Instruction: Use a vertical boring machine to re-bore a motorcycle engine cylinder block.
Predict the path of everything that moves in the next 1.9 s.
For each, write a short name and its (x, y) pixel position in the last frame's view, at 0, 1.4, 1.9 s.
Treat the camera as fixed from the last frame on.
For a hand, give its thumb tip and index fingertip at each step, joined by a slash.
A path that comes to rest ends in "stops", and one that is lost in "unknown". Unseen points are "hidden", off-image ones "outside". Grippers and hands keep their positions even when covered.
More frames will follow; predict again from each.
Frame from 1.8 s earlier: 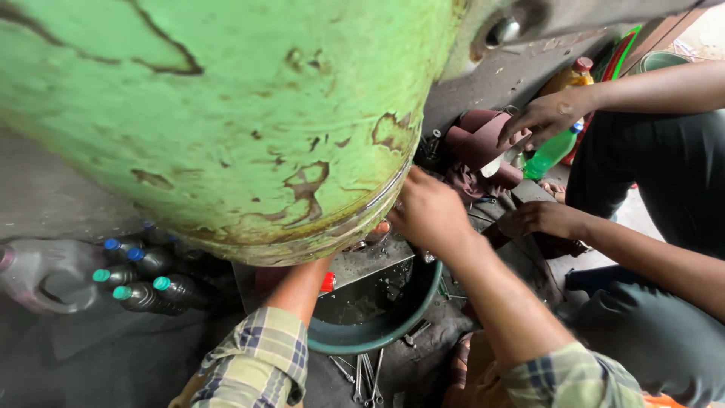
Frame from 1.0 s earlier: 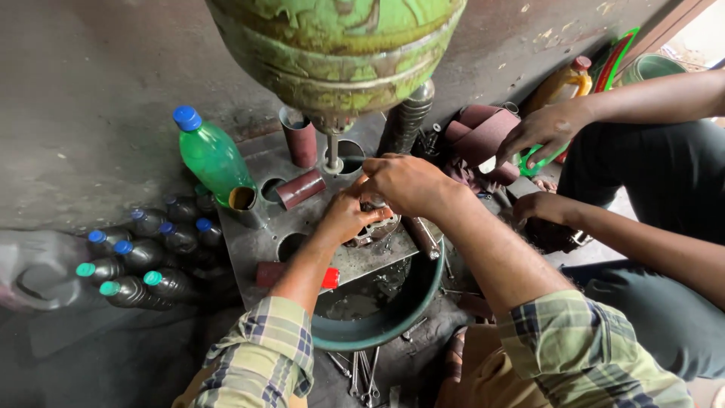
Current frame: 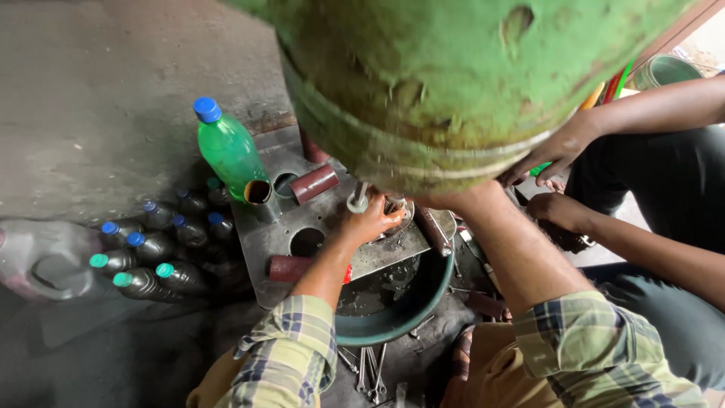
left hand: (400, 212)/(395, 184) (372, 225)/(367, 177) (386, 150)/(322, 81)
right hand: (401, 191)/(382, 177) (373, 213)/(385, 190) (368, 202)/(389, 185)

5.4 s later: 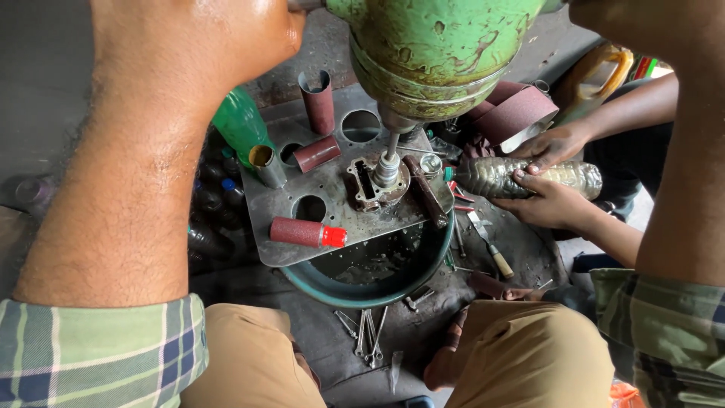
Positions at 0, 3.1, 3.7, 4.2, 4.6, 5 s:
green boring machine with side handles: hidden (437, 25) outside outside (427, 21) (438, 17)

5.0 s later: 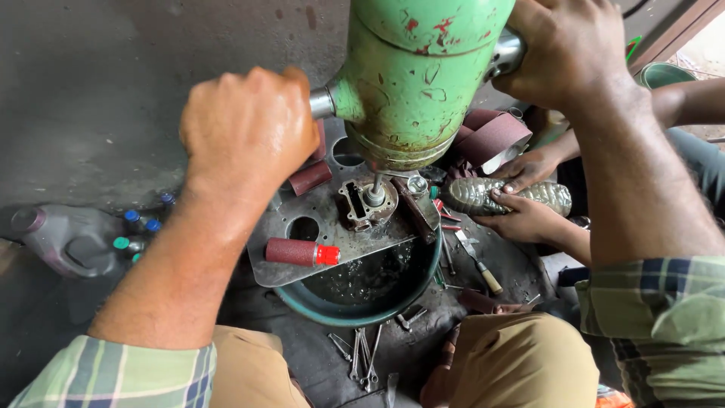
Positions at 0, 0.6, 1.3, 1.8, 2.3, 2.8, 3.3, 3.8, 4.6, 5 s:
green boring machine with side handles: (417, 68) (419, 57) (409, 74) (403, 81) (413, 71) (416, 64) (414, 67) (412, 75) (414, 69) (413, 63)
left hand: (295, 109)/(282, 100) (273, 72)/(265, 41) (237, 60)/(250, 41) (270, 91)/(269, 77) (290, 103)/(281, 96) (270, 68)/(266, 44) (258, 57)/(257, 34) (281, 66)/(261, 54) (289, 105)/(284, 98) (277, 80)/(268, 58)
right hand: (504, 63)/(501, 19) (532, 72)/(541, 8) (571, 103)/(574, 68) (529, 89)/(531, 79) (496, 62)/(503, 32) (534, 73)/(551, 24) (537, 88)/(542, 25) (549, 86)/(555, 64) (497, 68)/(502, 37) unknown

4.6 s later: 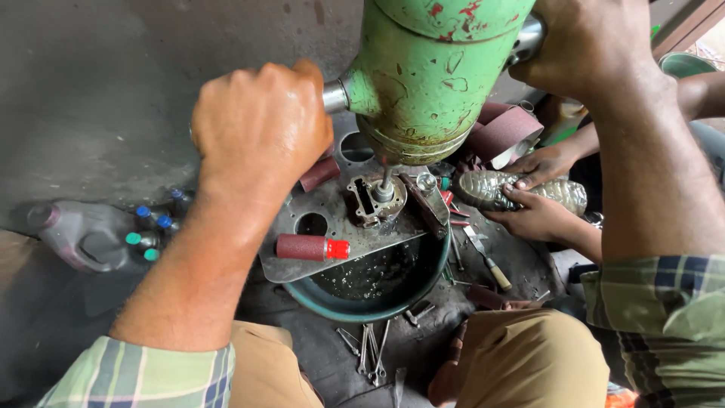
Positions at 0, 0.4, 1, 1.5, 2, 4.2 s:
green boring machine with side handles: (431, 62) (431, 55) (419, 64) (416, 74) (428, 67) (436, 59)
left hand: (301, 99)/(296, 92) (289, 72)/(280, 50) (274, 57)/(272, 24) (269, 70)/(272, 63) (299, 94)/(294, 90) (297, 75)/(288, 56)

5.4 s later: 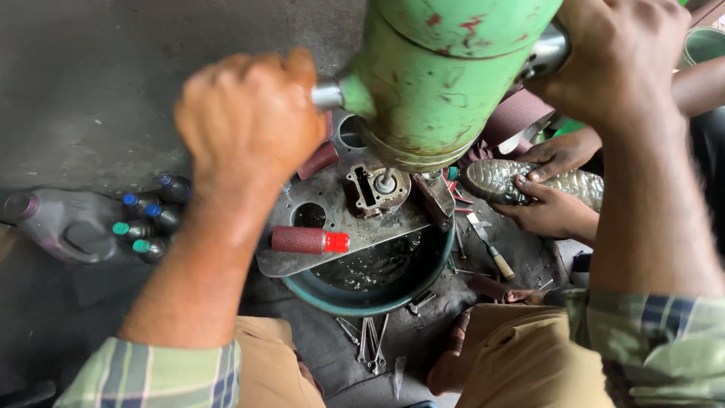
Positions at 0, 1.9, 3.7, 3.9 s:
left hand: (288, 85)/(285, 87) (289, 74)/(283, 69) (274, 71)/(274, 64) (292, 97)/(296, 99)
right hand: (539, 59)/(558, 29) (540, 41)/(564, 17) (523, 53)/(551, 2) (527, 59)/(559, 22)

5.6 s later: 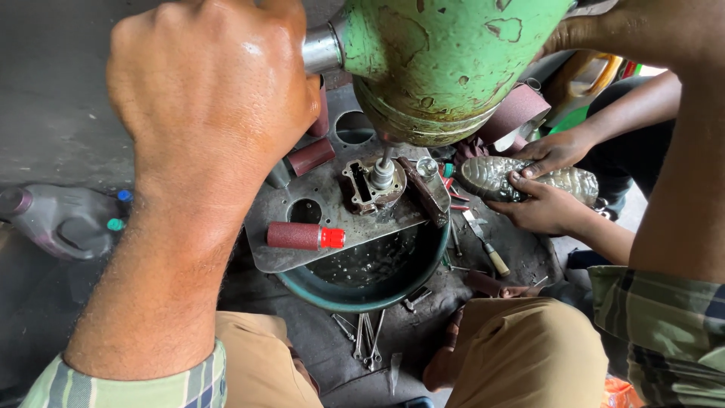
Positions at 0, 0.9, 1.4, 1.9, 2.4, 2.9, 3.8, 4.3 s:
green boring machine with side handles: (442, 48) (401, 39) (434, 18) (395, 10) stops
metal cylinder honing tool: (383, 173) (384, 183) (369, 179) (376, 165) (382, 154) (325, 178) (341, 173) (316, 186)
ribbed clear bottle with teal cap: (526, 180) (526, 180) (526, 180) (526, 180) (526, 180) (526, 180) (426, 134) (530, 226)
right hand: (546, 44)/(546, 20) (521, 150)/(613, 17) (493, 124)/(524, 71) (368, 178)/(377, 161) (389, 153)/(379, 132) (338, 206)/(292, 133) (430, 112)/(441, 89) (505, 225)/(498, 191)

